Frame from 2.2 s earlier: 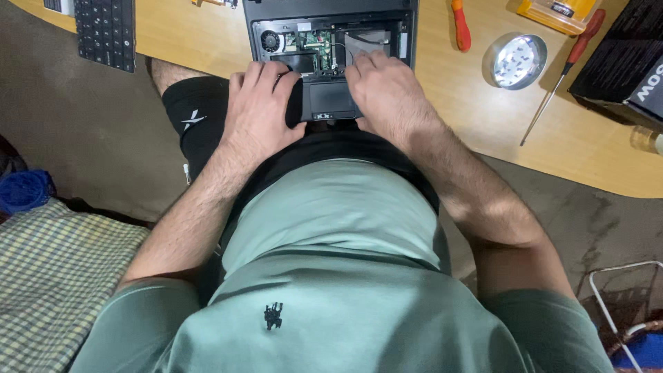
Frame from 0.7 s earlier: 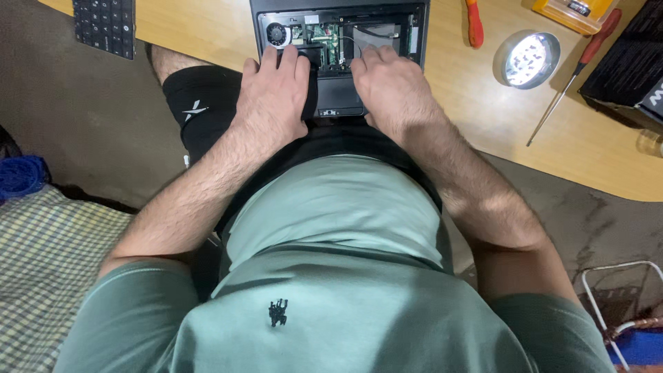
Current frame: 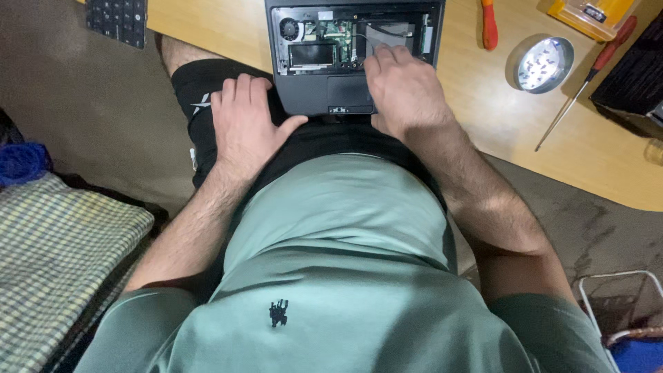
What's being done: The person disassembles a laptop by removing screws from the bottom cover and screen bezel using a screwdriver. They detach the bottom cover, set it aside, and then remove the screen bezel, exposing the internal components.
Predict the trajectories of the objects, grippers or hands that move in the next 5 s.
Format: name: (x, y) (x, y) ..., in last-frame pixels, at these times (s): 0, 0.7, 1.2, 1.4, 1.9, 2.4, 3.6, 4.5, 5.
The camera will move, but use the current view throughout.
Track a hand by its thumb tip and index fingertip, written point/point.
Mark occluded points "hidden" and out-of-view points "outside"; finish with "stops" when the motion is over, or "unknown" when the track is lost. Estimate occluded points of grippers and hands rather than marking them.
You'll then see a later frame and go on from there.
small white laptop with black screen: (354, 33) (353, 24) (353, 28) (354, 27) (352, 27) (349, 5) outside (337, 2) (331, 3)
black laptop palm-rest cover: (353, 58) (343, 49) (343, 50) (343, 51) (345, 51) (339, 45) (319, 43) stops
short orange-handled screwdriver: (489, 23) (489, 23) (489, 23) (489, 23) (486, 14) (465, 15) outside hidden hidden
left hand: (307, 117)/(265, 88) (260, 85)/(259, 59) (259, 67)/(260, 65) (261, 68)/(258, 66) (261, 68)/(257, 64) (261, 69)/(257, 64) (265, 76)/(259, 76) stops
right hand: (375, 120)/(374, 64) (344, 116)/(363, 71) (347, 118)/(364, 74) (348, 119)/(362, 71) (487, 24)/(498, 16) (459, 12)/(459, 0) outside outside unknown

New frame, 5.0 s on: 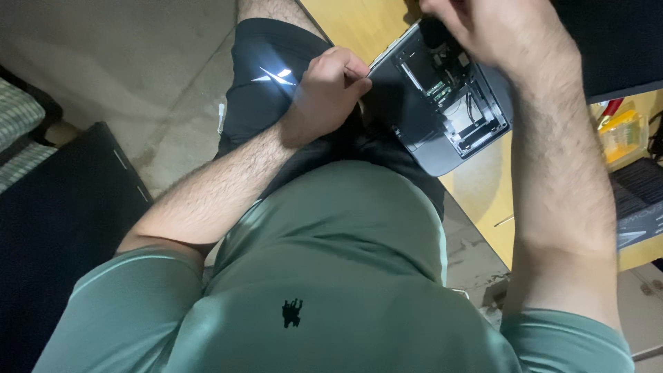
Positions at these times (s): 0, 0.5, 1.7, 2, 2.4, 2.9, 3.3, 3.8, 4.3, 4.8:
small white laptop with black screen: (471, 68) (477, 69) (502, 106) (507, 126) stops
black laptop palm-rest cover: (441, 95) (445, 97) (449, 110) (455, 110) (462, 118) (473, 127) (480, 130) (487, 147) (490, 155) (478, 158)
left hand: (365, 85)/(364, 82) (368, 85)/(365, 81) (372, 93)/(368, 92) (374, 92)/(369, 92) (373, 90)/(370, 84) (386, 74)/(382, 85) (394, 83)/(407, 52) (423, 83)/(425, 38) (435, 70)/(443, 41) (386, 140)/(390, 125)

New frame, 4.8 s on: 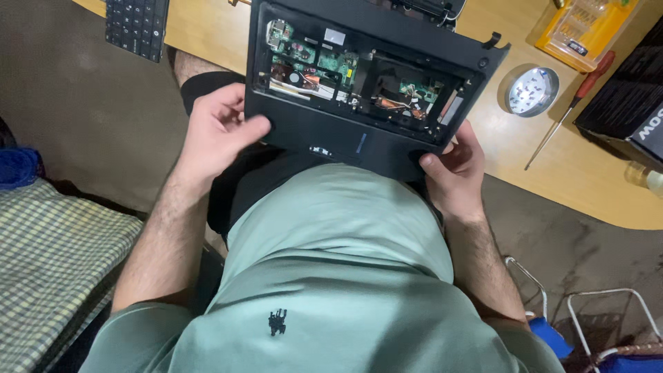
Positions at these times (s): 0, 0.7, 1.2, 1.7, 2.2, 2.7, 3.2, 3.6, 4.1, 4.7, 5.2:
black laptop palm-rest cover: (365, 91) (424, 142) (462, 175) (437, 226) (387, 187) (381, 158) (391, 149) (403, 136) (405, 136) (437, 150) (438, 203)
left hand: (268, 116)/(267, 101) (309, 158)/(298, 152) (340, 172)/(329, 166) (338, 182)/(330, 176) (318, 137)/(301, 89) (287, 110)/(289, 75) (278, 106)/(287, 75) (311, 119)/(298, 67) (318, 109)/(308, 61) (341, 131)/(342, 124) (417, 285)/(414, 291)
right hand: (419, 151)/(440, 119) (461, 164)/(476, 154) (486, 182)/(500, 181) (531, 211)/(499, 187) (509, 198)/(487, 147) (496, 188)/(476, 135) (495, 185)/(486, 126) (502, 163)/(494, 123) (496, 149)/(498, 149) (535, 173)/(527, 161) (546, 203)/(527, 175)

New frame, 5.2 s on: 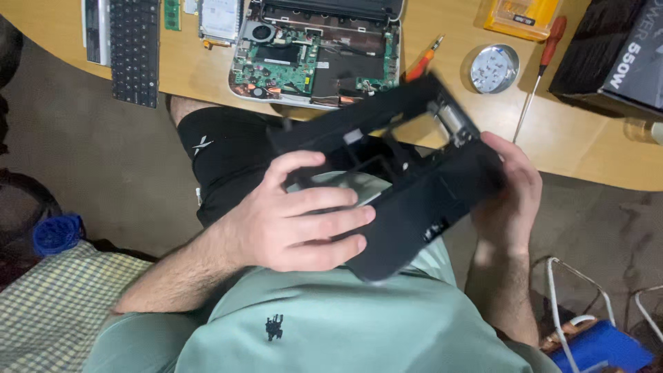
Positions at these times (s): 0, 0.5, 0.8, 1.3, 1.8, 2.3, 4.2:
black laptop palm-rest cover: (392, 174) (476, 141) (517, 132) (621, 99) (657, 99) outside (643, 59)
left hand: (364, 242)/(359, 246) (379, 169)/(379, 127) (430, 175)/(438, 143) (517, 148)/(518, 117) (540, 119)/(542, 123) (591, 122)/(592, 122) (451, 184)/(438, 162)
right hand: (509, 161)/(489, 140) (531, 177)/(548, 154) (540, 192)/(554, 179) (533, 177)/(538, 158) (630, 167)/(631, 160) (641, 156)/(662, 151) (484, 180)/(407, 185)

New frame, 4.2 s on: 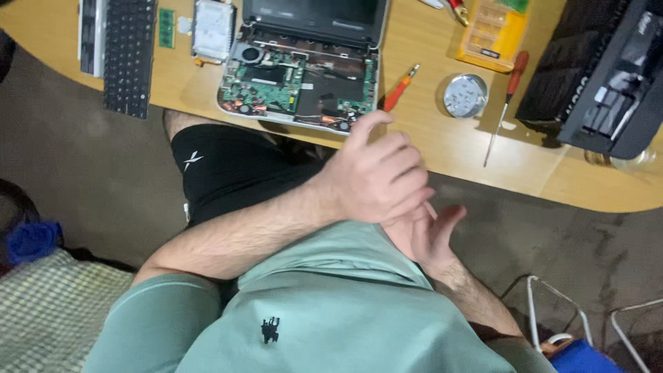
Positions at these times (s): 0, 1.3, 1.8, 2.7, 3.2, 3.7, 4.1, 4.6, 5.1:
small white laptop with black screen: (305, 57) (316, 70) (313, 69) (312, 77) (315, 75) (326, 94) (335, 110) (340, 107) (346, 109)
short orange-handled screwdriver: (399, 90) (399, 90) (399, 90) (403, 82) (409, 95) (422, 133) (430, 154) (428, 143) (344, 106)
left hand: (426, 205)/(416, 185) (243, 119)/(240, 95) (234, 110)/(235, 92) (236, 113)/(236, 80) (242, 93)/(243, 71) (258, 135)/(255, 112) (272, 154)/(267, 126) (278, 102)/(269, 76) (285, 105)/(275, 71)
right hand: (458, 202)/(389, 204) (375, 131)/(377, 121) (375, 128)/(378, 119) (389, 83)/(402, 92) (395, 92)/(390, 101) (395, 127)/(410, 139) (402, 151)/(416, 162) (404, 143)/(416, 159) (328, 111)/(334, 103)

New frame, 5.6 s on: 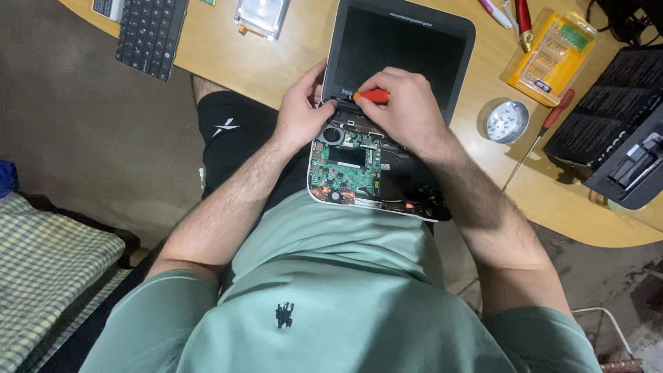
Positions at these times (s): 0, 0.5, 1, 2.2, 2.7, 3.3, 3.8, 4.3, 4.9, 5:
short orange-handled screwdriver: (369, 96) (364, 97) hidden (347, 93) hidden hidden hidden (352, 91) (356, 92) (360, 92)
right hand: (359, 99)/(362, 94) (357, 100)/(360, 95) (341, 98)/(323, 82) (346, 92)/(332, 73) (334, 91)/(341, 67) (344, 96)/(334, 73) (339, 88)/(347, 68) (336, 97)/(348, 67) (350, 96)/(347, 77) (346, 96)/(355, 77)

